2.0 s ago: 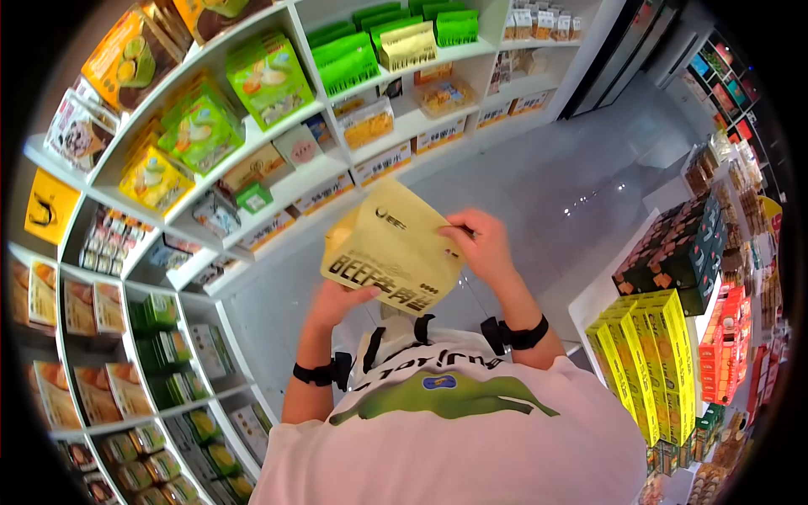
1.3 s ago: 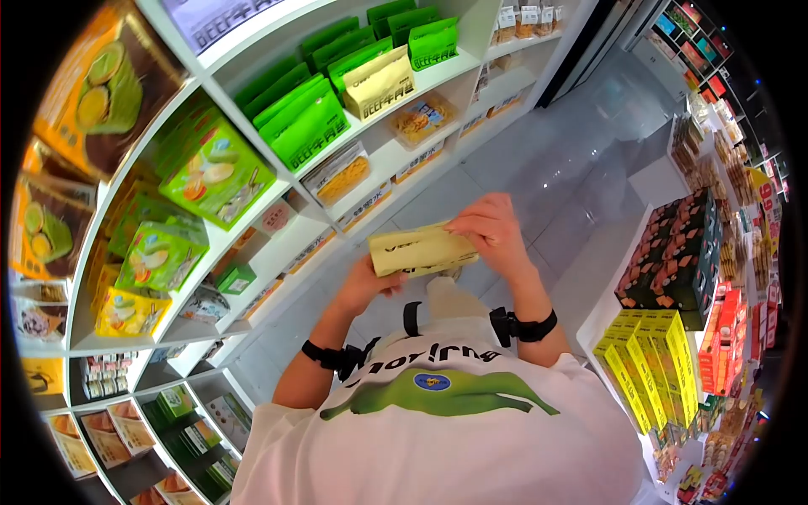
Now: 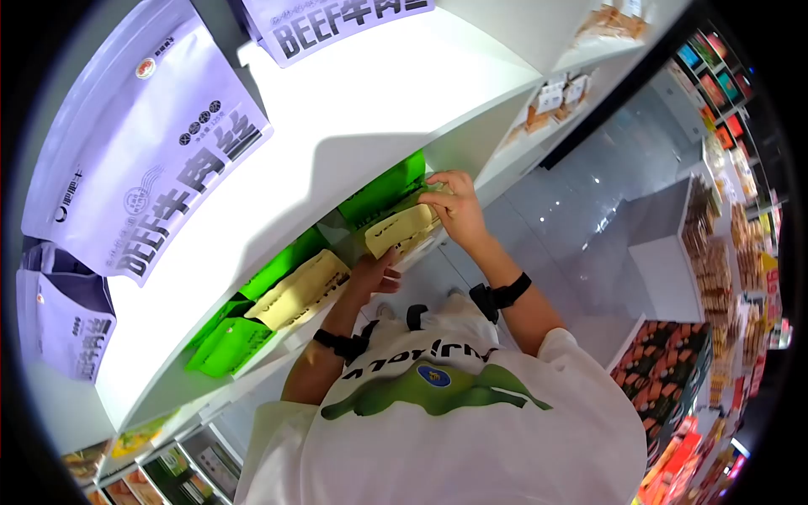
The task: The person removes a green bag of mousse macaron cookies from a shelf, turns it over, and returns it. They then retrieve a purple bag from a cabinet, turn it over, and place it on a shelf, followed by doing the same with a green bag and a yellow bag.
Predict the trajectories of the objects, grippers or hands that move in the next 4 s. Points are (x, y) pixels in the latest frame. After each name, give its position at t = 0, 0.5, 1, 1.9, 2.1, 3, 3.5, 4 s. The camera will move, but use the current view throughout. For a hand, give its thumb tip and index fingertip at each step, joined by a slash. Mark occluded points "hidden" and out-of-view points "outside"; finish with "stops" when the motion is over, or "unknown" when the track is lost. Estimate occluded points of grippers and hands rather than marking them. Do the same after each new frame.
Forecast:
pale yellow beef snack bag: (401, 229) (416, 215) (413, 213) (400, 207) (403, 208) stops
left hand: (392, 243)/(392, 251) (398, 250)/(384, 268) (392, 248)/(365, 238) (387, 233)/(361, 219) (393, 237)/(363, 223) (396, 247)/(366, 237) (399, 304)/(391, 286) (411, 385)/(410, 375)
right hand: (433, 199)/(424, 196) (460, 203)/(455, 196) (452, 220)/(453, 188) (432, 208)/(434, 210) (443, 216)/(441, 192) (449, 209)/(443, 184) (492, 290)/(489, 280) (457, 459)/(456, 464)

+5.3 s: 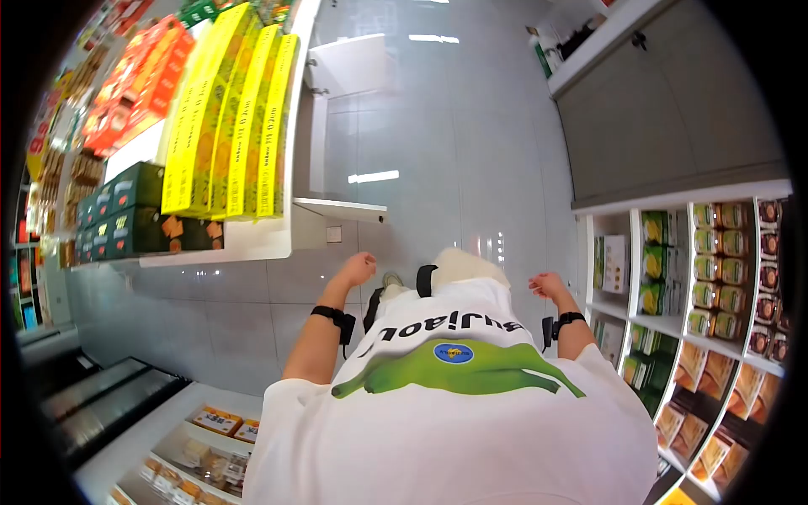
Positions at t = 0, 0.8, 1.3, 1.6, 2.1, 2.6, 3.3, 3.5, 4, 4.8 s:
purple snack bag: hidden hidden hidden hidden hidden (262, 124) (259, 125) (252, 123) (281, 133) (344, 130)
left hand: (375, 266)/(374, 261) (423, 106)/(423, 111) (354, 96)/(353, 98) (324, 103)/(324, 105) (358, 157)/(357, 160) (359, 175)/(356, 175) (361, 174)/(360, 175) (363, 174)/(362, 175) (360, 168)/(358, 170) (358, 144)/(347, 157)
right hand: (532, 275)/(529, 278) (536, 134)/(536, 139) (441, 39)/(443, 43) (354, 34)/(355, 39) (321, 111)/(323, 108) (279, 124)/(277, 120) (260, 125)/(251, 118) (253, 116)/(253, 110) (282, 118)/(281, 116) (324, 120)/(324, 124)

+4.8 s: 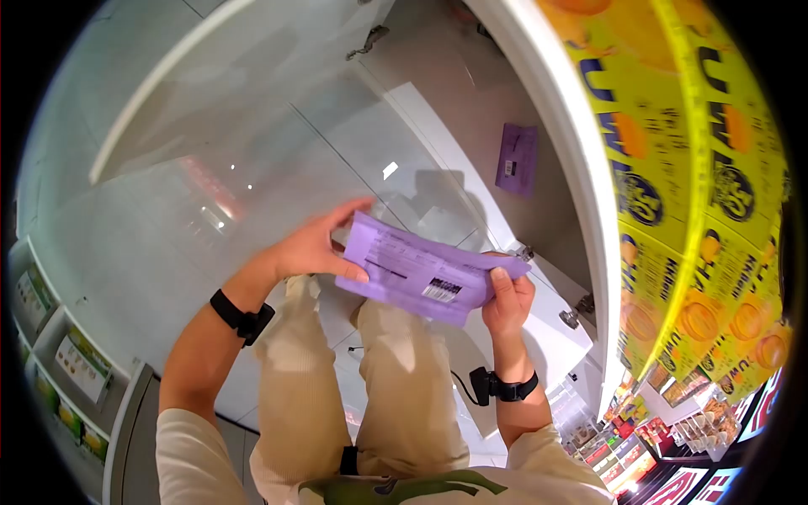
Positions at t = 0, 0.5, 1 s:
purple snack bag: (423, 269) (354, 452) hidden
left hand: (359, 258)/(368, 198) (220, 435)/(220, 355) unknown
right hand: (495, 255)/(485, 242) (553, 438)/(525, 396) unknown

